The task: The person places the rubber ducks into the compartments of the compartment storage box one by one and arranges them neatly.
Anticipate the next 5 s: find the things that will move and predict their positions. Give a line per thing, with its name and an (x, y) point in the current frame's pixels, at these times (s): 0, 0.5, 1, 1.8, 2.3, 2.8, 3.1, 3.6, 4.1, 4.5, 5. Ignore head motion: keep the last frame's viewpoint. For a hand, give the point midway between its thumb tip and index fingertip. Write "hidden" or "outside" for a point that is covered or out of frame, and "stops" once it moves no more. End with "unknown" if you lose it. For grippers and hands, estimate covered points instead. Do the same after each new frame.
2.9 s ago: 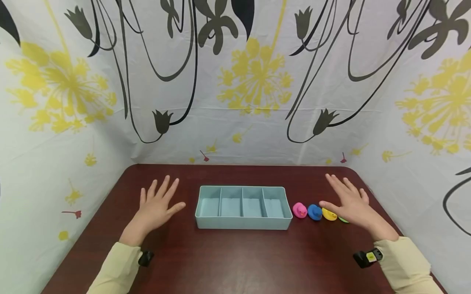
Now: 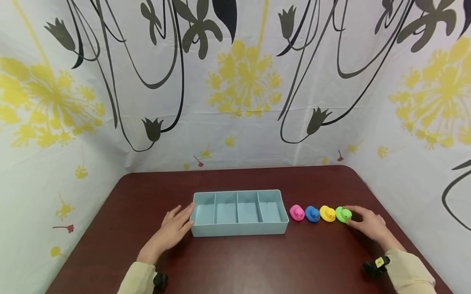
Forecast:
green rubber duck: (343, 214) (344, 215) (347, 210) (340, 203) (330, 201) (316, 198) (305, 194) (286, 192) (272, 191) (262, 192) (245, 192)
right hand: (348, 215) (350, 215) (354, 212) (346, 205) (336, 203) (323, 199) (311, 196) (291, 193) (278, 193) (267, 193) (250, 194)

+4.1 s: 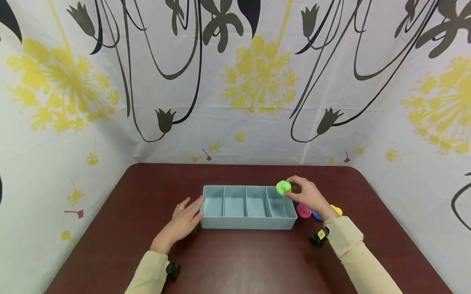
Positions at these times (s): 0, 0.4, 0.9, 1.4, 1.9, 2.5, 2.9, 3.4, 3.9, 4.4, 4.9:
green rubber duck: (283, 188) (273, 188) (256, 187) (238, 190) (219, 194) (213, 201) (210, 205) stops
right hand: (288, 190) (278, 190) (261, 190) (242, 191) (223, 196) (217, 202) (217, 203) (218, 205) (215, 201) (218, 199) (229, 195)

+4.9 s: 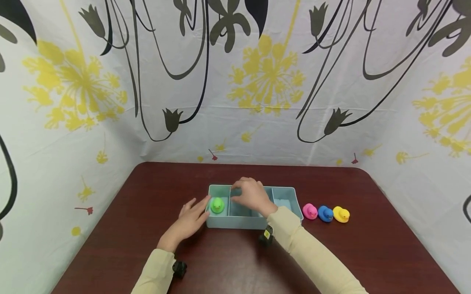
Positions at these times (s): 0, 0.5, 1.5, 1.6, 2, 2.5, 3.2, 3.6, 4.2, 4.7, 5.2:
right hand: (234, 195) (251, 194) (274, 196) (276, 197) (286, 197) (303, 199) (333, 206) (346, 211) (347, 215) (347, 216) (347, 211)

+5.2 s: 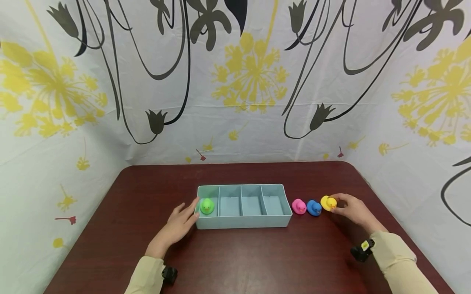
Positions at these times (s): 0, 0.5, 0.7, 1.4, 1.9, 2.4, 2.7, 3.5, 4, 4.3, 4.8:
yellow rubber duck: (328, 203) (324, 198) (322, 197) (310, 194) (300, 191) (291, 190) (285, 189) (267, 191) (255, 192) (249, 194) (237, 196)
right hand: (333, 205) (329, 199) (327, 197) (315, 194) (305, 192) (296, 191) (290, 191) (273, 194) (260, 195) (254, 196) (241, 199)

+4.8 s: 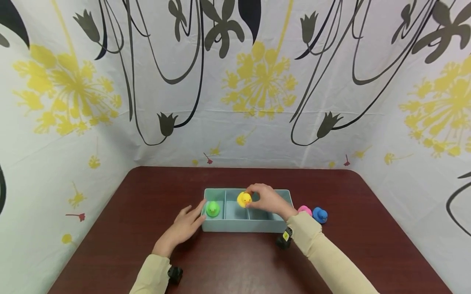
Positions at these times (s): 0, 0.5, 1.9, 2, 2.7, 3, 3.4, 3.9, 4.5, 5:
yellow rubber duck: (244, 199) (236, 202) (233, 210) stops
right hand: (248, 202) (241, 204) (239, 211) (239, 211) (244, 203) (251, 201) (266, 200) (282, 198) (305, 200) (317, 207)

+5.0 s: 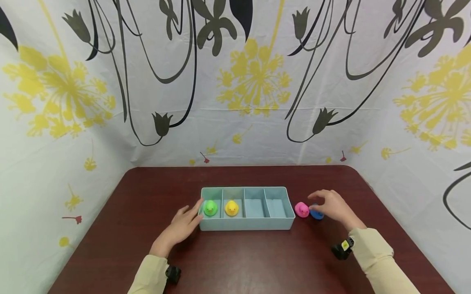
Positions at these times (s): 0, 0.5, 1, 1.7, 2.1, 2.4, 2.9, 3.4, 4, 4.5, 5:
blue rubber duck: (317, 213) (316, 211) (317, 211) (317, 204) (314, 197) (308, 191) (298, 188) (285, 188) (269, 191) (258, 195) (254, 203)
right hand: (314, 204) (321, 209) (321, 212) (321, 206) (318, 198) (313, 193) (304, 189) (290, 189) (274, 193) (263, 198) (258, 204)

